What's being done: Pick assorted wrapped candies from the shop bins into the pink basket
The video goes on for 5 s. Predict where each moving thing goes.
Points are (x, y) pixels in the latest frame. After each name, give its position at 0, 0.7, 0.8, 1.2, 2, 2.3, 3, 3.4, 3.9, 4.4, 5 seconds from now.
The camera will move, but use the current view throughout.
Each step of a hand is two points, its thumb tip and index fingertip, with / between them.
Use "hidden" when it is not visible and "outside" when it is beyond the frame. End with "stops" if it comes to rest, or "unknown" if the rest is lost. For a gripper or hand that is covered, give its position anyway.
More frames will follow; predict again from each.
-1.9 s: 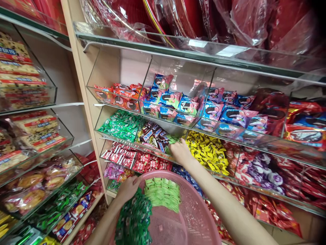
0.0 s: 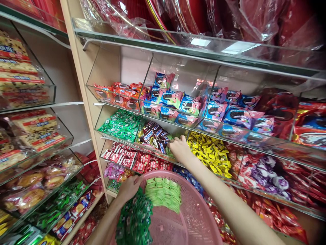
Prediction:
light green wrapped candy: hidden hidden hidden hidden hidden hidden hidden (174, 143) (163, 183) (165, 187) (164, 188)
right hand: (172, 147)/(171, 150) (177, 173)/(175, 174) (176, 183)/(176, 186) (175, 187)/(175, 191) (172, 151)/(172, 153) (171, 147)/(170, 146) (172, 146)/(169, 143) (177, 148)/(171, 143) (166, 186)/(164, 188) (169, 189)/(167, 192) (165, 189)/(166, 192)

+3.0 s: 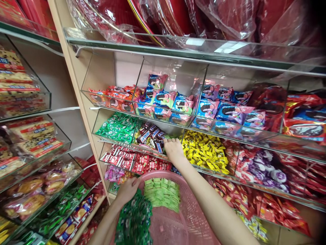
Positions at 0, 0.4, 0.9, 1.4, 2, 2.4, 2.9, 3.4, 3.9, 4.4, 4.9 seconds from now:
light green wrapped candy: hidden (169, 142) (161, 183) (164, 187) (163, 188) hidden hidden hidden hidden hidden hidden
light green wrapped candy: hidden hidden hidden hidden hidden hidden hidden (167, 141) (167, 179) (163, 181) hidden
right hand: (168, 146)/(166, 143) (172, 147)/(167, 143) (163, 185)/(162, 187) (167, 188)/(165, 192) (164, 189)/(165, 191) (165, 153)/(165, 154) (170, 148)/(170, 150) (170, 143)/(168, 144) (172, 177)/(169, 177) (165, 179)/(164, 182) (164, 159)/(164, 160)

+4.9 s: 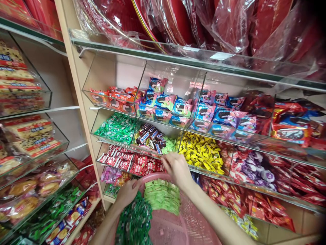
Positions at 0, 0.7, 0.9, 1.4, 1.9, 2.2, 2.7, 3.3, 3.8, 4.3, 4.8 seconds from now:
light green wrapped candy: hidden hidden hidden hidden hidden hidden hidden hidden (172, 156) (167, 177) (167, 180)
right hand: (164, 159)/(163, 161) (164, 148)/(164, 146) (167, 143)/(166, 142) (152, 185)/(151, 184) (149, 186)/(150, 186) (162, 153)/(165, 151) (164, 161)/(169, 160) (174, 157)/(174, 163) (175, 157)/(174, 161) (172, 175)/(173, 175) (169, 181)/(169, 179)

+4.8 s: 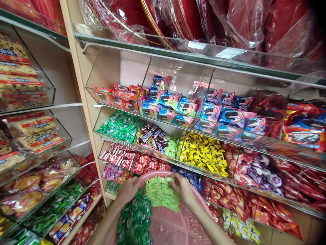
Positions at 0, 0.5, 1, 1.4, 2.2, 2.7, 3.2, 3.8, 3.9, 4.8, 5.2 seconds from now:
pink plastic basket: (165, 214) (165, 215) (165, 216) (169, 213) (168, 202) (167, 203) (168, 207) (168, 211) (169, 211) (166, 211) (166, 211)
light green wrapped candy: hidden hidden hidden hidden hidden hidden hidden hidden (165, 140) (166, 176) (164, 176)
left hand: (141, 178)/(136, 188) (142, 178)/(136, 188) (143, 178)/(137, 188) (151, 176)/(144, 185) (148, 175)/(143, 184) (145, 175)/(142, 184) stops
right hand: (171, 181)/(171, 179) (171, 184)/(171, 184) (183, 183)/(179, 182) (188, 188)/(183, 187) (167, 142)/(166, 140) (172, 150)/(169, 147) (173, 145)/(169, 145) (170, 140)/(167, 140) (167, 143)/(165, 144) (164, 176)/(165, 176) (163, 176)/(163, 178)

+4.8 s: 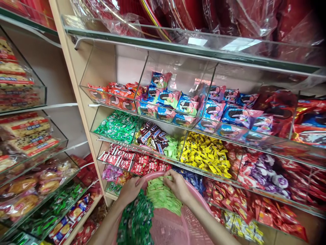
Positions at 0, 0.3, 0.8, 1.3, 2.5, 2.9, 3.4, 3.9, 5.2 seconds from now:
right hand: (164, 178)/(165, 178) (163, 178)/(163, 180) (167, 179)/(164, 181) (166, 180)/(163, 179) (169, 189)/(165, 188) (169, 191)/(166, 191) (168, 160)/(166, 160) (171, 147)/(171, 151) (158, 185)/(159, 183)

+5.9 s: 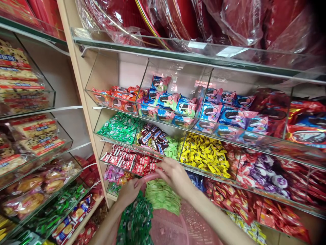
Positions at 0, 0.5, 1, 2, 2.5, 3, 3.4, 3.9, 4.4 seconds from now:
light green wrapped candy: hidden hidden (179, 168) (177, 195) (178, 192) (177, 191) (177, 190) (176, 191) (173, 188)
right hand: (158, 170)/(157, 169) (168, 148)/(168, 150) (181, 170)/(179, 173) (181, 200)/(180, 205) (183, 197)/(182, 201) (184, 193)/(182, 197) (185, 193)/(179, 192) (187, 193)/(180, 190) (176, 188)/(176, 189)

